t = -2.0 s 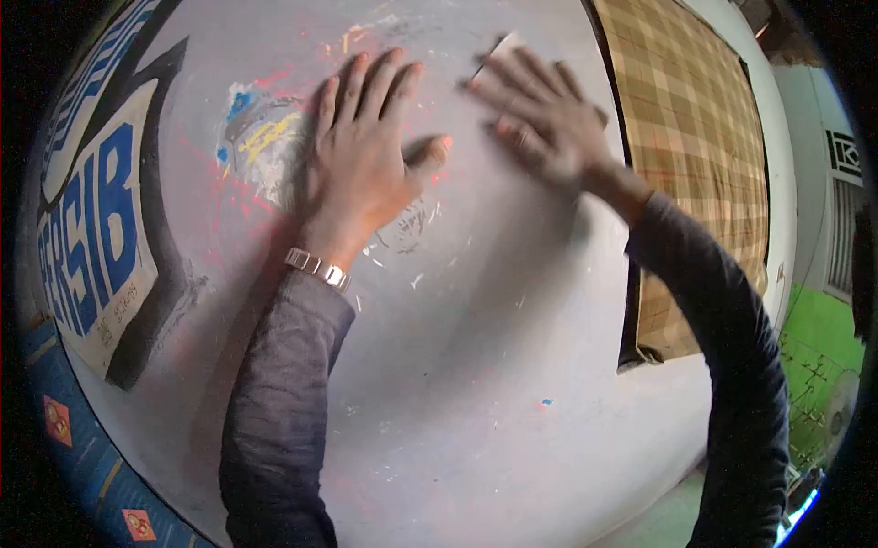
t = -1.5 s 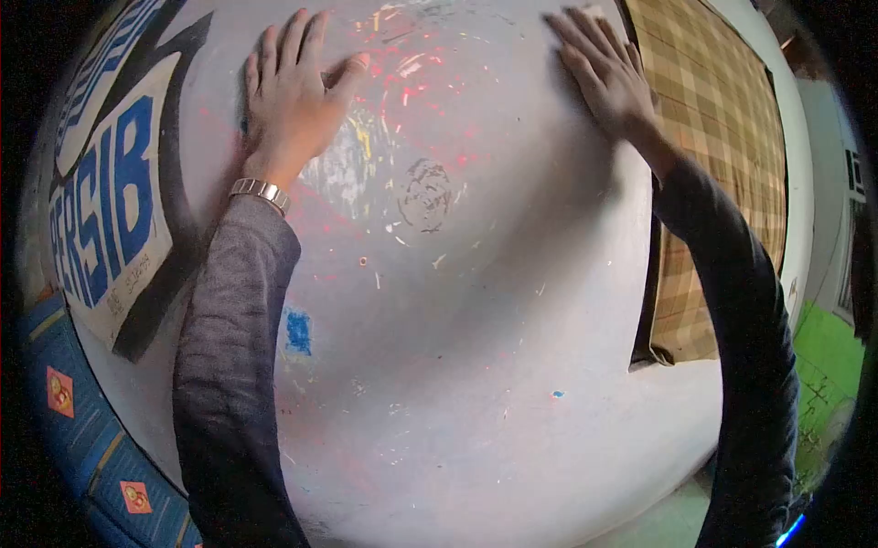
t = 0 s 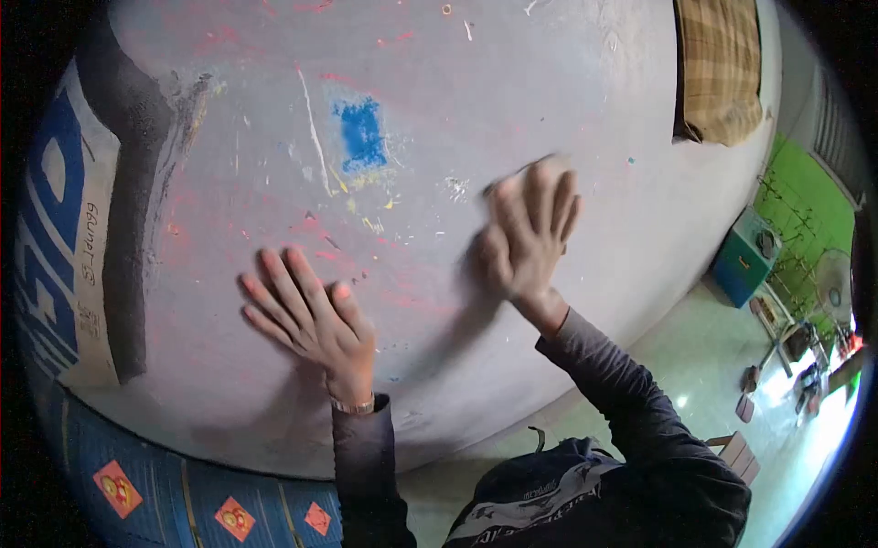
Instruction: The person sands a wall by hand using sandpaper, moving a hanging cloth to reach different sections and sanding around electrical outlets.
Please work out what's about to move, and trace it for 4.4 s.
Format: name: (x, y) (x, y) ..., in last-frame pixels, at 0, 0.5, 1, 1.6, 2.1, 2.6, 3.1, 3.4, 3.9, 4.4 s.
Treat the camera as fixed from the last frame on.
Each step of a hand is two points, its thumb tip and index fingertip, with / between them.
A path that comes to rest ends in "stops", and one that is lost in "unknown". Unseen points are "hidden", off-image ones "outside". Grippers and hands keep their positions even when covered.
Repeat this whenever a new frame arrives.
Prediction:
sheet of sandpaper: (528, 189) (515, 154) (494, 237) (635, 232) (658, 171) (655, 199) (672, 218) (670, 180) (691, 190) (701, 181)
left hand: (345, 277)/(295, 236) (349, 300)/(301, 270) (420, 285)/(388, 247) (549, 246)/(518, 214) (599, 217)/(562, 192) (613, 221)/(586, 197) (618, 226)/(595, 203) (646, 216)/(631, 185) (672, 206)/(658, 171) (696, 191)/(687, 161)
right hand: (473, 230)/(482, 178) (447, 198)/(475, 149) (477, 267)/(482, 224) (606, 236)/(622, 213) (641, 193)/(653, 165) (642, 213)/(654, 186) (664, 213)/(673, 202) (658, 187)/(664, 164) (677, 184)/(682, 169) (689, 171)/(695, 156)

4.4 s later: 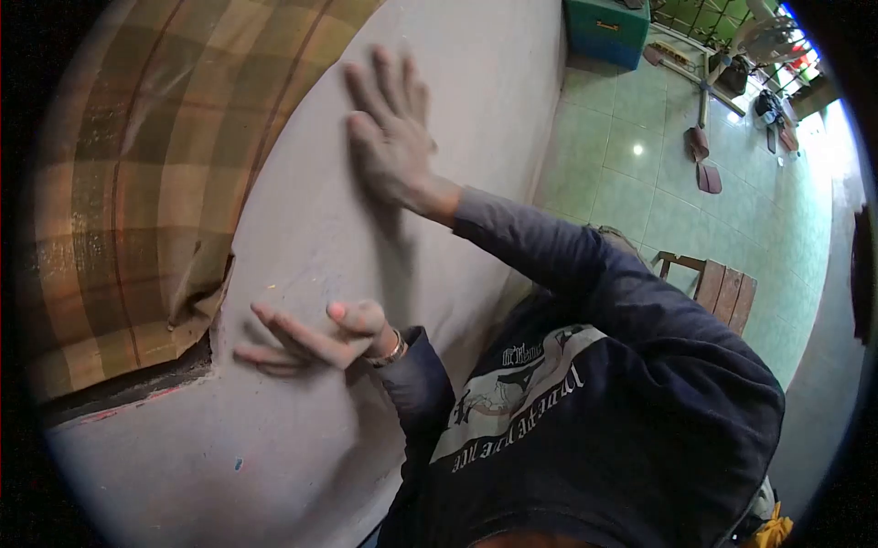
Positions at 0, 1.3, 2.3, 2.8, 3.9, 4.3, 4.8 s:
sheet of sandpaper: (391, 116) (379, 105) outside (440, 11) outside outside outside
left hand: (333, 307)/(262, 308) (359, 243)/(315, 218) (434, 68)/(404, 48) (445, 74)/(404, 49) (453, 21)/(408, 9) (453, 29)/(420, 21) (453, 22)/(428, 19)
right hand: (348, 136)/(342, 85) (323, 150)/(292, 110) outside (395, 25)/outside outside outside outside

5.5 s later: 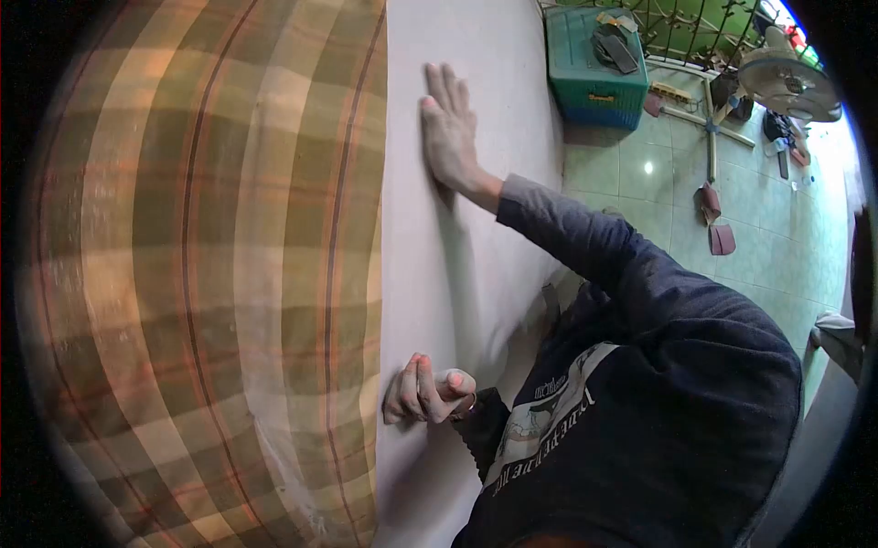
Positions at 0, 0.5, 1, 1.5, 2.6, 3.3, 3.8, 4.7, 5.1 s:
sheet of sandpaper: (449, 116) (422, 111) (451, 98) (465, 81) (405, 27) outside (401, 6) outside outside
left hand: (454, 373)/(422, 354) (463, 248)/(430, 233) (465, 165)/(429, 151) (475, 181)/(443, 158) (460, 67)/(427, 67) outside/(400, 4) outside/(398, 6) outside/(413, 16) outside/(414, 15)
right hand: (420, 124)/(428, 82) (394, 122)/(384, 74) (433, 129)/(411, 95) (441, 104)/(436, 72) (399, 64)/(377, 29) outside (400, 26)/(360, 4) outside outside

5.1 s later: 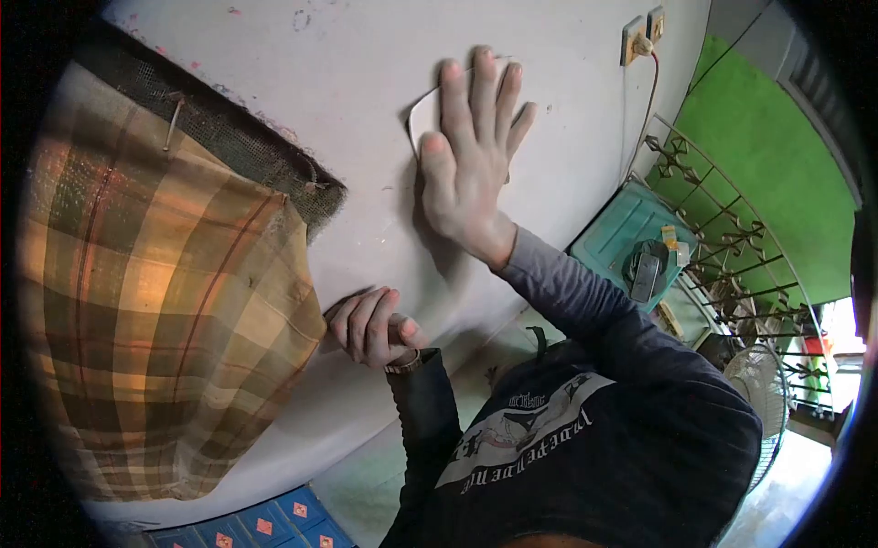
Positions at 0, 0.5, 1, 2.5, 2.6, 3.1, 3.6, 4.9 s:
sheet of sandpaper: (453, 121) (397, 222) (429, 228) (334, 357) (328, 346) (295, 371) (428, 263) (582, 75)
brown plaid cloth: (158, 301) (158, 301) (158, 301) (167, 351) (165, 367) (146, 326) (123, 253) (201, 296)
left hand: (410, 322)/(391, 289) (421, 310)/(402, 281) (423, 317)/(409, 288) (238, 448)/(226, 409) (233, 456)/(218, 414) (209, 468)/(177, 404) (213, 451)/(201, 420) (440, 253)/(416, 230)
right hand: (409, 174)/(407, 103) (380, 226)/(343, 186) (402, 245)/(371, 216) (299, 374)/(278, 357) (282, 364)/(266, 338) (290, 373)/(262, 357) (377, 306)/(357, 284) (552, 89)/(578, 46)

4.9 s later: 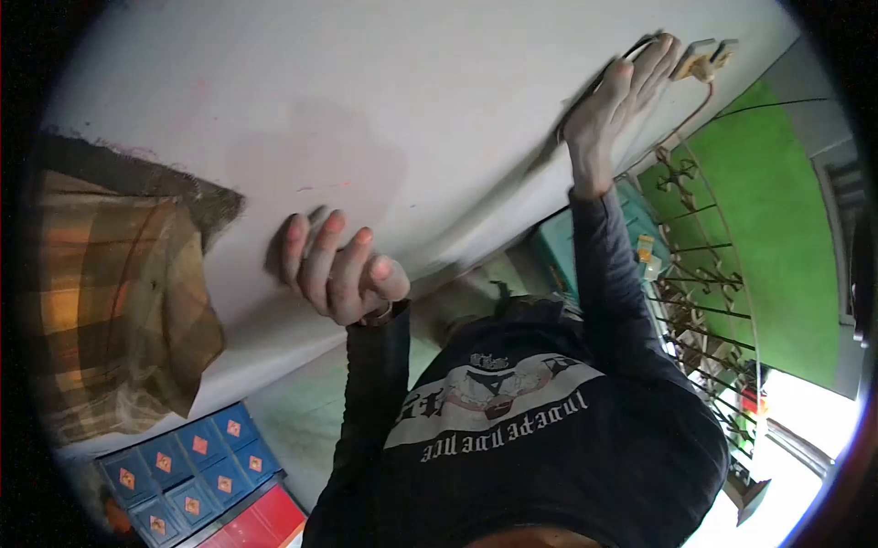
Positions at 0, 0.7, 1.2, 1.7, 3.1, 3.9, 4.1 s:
sheet of sandpaper: (624, 79) (560, 132) (590, 76) (470, 176) (571, 142) (529, 94) (556, 119)
left hand: (372, 267)/(350, 228) (364, 271)/(341, 230) (364, 291)/(342, 241) (359, 289)/(346, 238) (384, 323)/(380, 281) (395, 284)/(375, 232) (392, 275)/(345, 247)
right hand: (579, 80)/(633, 44) (526, 141)/(565, 96) (547, 100)/(593, 42) (470, 178)/(504, 122) (569, 124)/(612, 91) (476, 144)/(511, 75) (483, 159)/(494, 104)

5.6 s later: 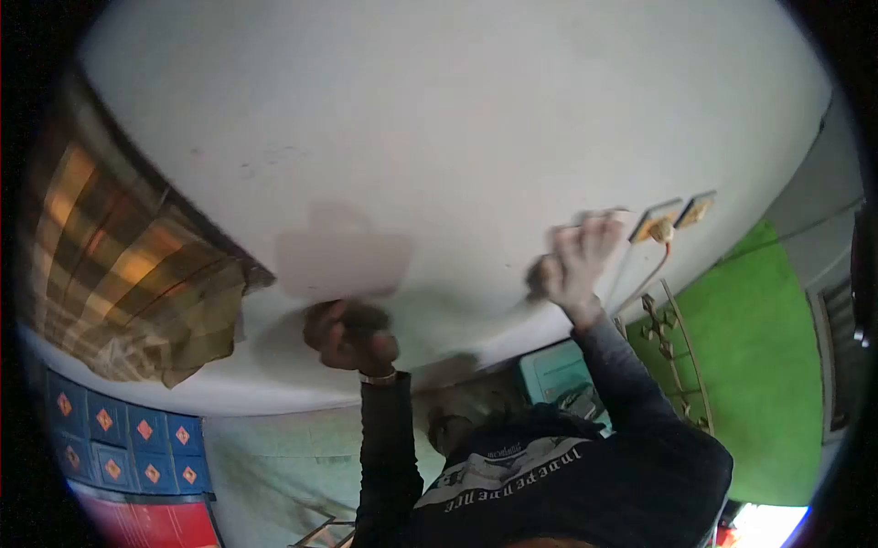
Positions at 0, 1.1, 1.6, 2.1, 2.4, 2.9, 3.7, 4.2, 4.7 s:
sheet of sandpaper: (583, 236) (500, 225) (525, 141) (649, 109) (511, 172) (637, 99) (654, 92) (336, 170) (281, 207)
left hand: (379, 337)/(331, 322) (272, 244)/(183, 231) (156, 214)/(111, 191) (223, 133)/(142, 131) (223, 150)/(150, 134) (232, 165)/(158, 141) (144, 195)/(127, 192) (164, 309)/(96, 199) (295, 327)/(208, 270)
right hand: (535, 255)/(552, 216) (469, 240)/(449, 187) (476, 184)/(457, 117) (535, 145)/(546, 69) (453, 220)/(417, 166) (545, 81)/(568, 1) (582, 59)/outside (344, 190)/(274, 138) (244, 186)/(168, 143)

